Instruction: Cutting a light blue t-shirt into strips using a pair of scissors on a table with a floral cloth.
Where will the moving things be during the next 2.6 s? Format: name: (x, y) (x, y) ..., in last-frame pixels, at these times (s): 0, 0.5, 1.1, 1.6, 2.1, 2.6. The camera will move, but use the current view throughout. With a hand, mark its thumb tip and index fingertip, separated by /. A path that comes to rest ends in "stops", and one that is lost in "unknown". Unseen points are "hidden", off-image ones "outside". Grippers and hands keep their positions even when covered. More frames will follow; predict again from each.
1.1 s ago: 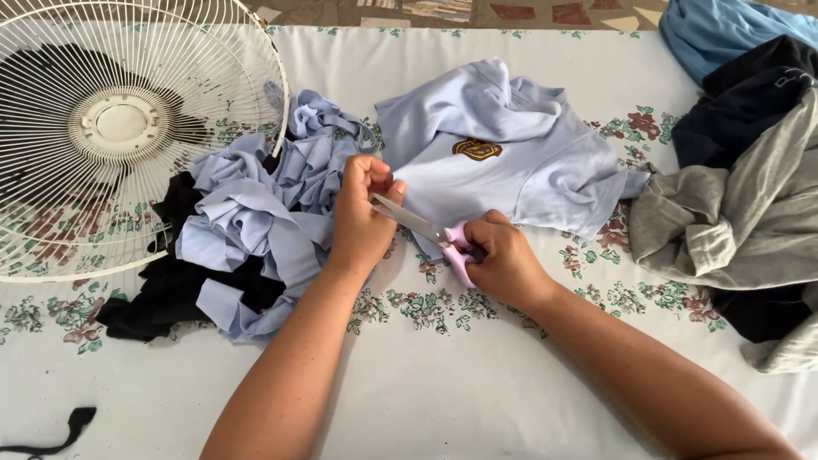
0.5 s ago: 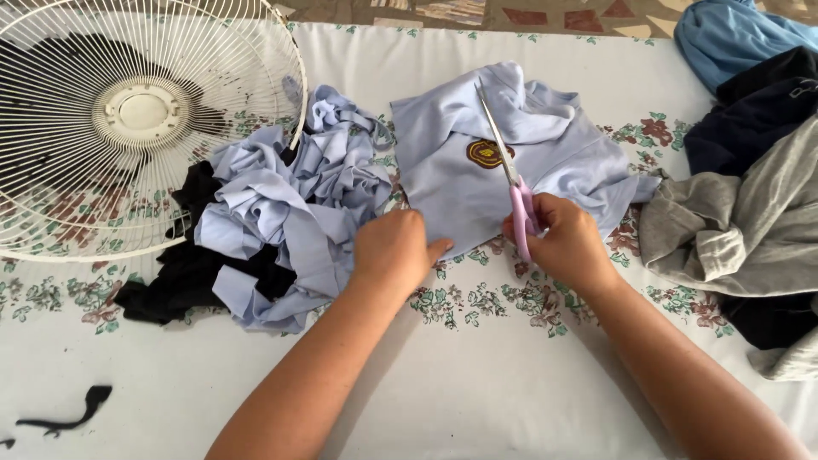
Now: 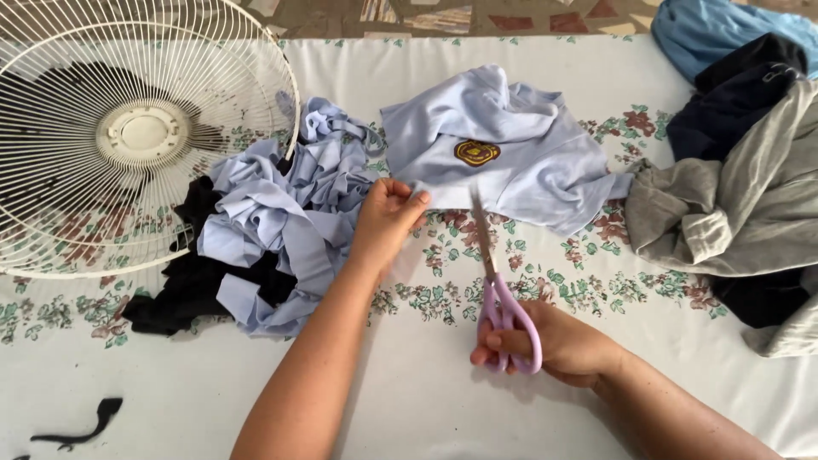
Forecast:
left hand: (423, 195)/(408, 193) (416, 195)/(406, 171) (411, 200)/(417, 165) (416, 192)/(416, 164) (454, 220)/(420, 152) (456, 230)/(402, 138)
right hand: (487, 336)/(483, 344) (546, 333)/(500, 371) (517, 307)/(498, 345) (500, 305)/(495, 347) (503, 298)/(492, 339) (509, 292)/(494, 335)

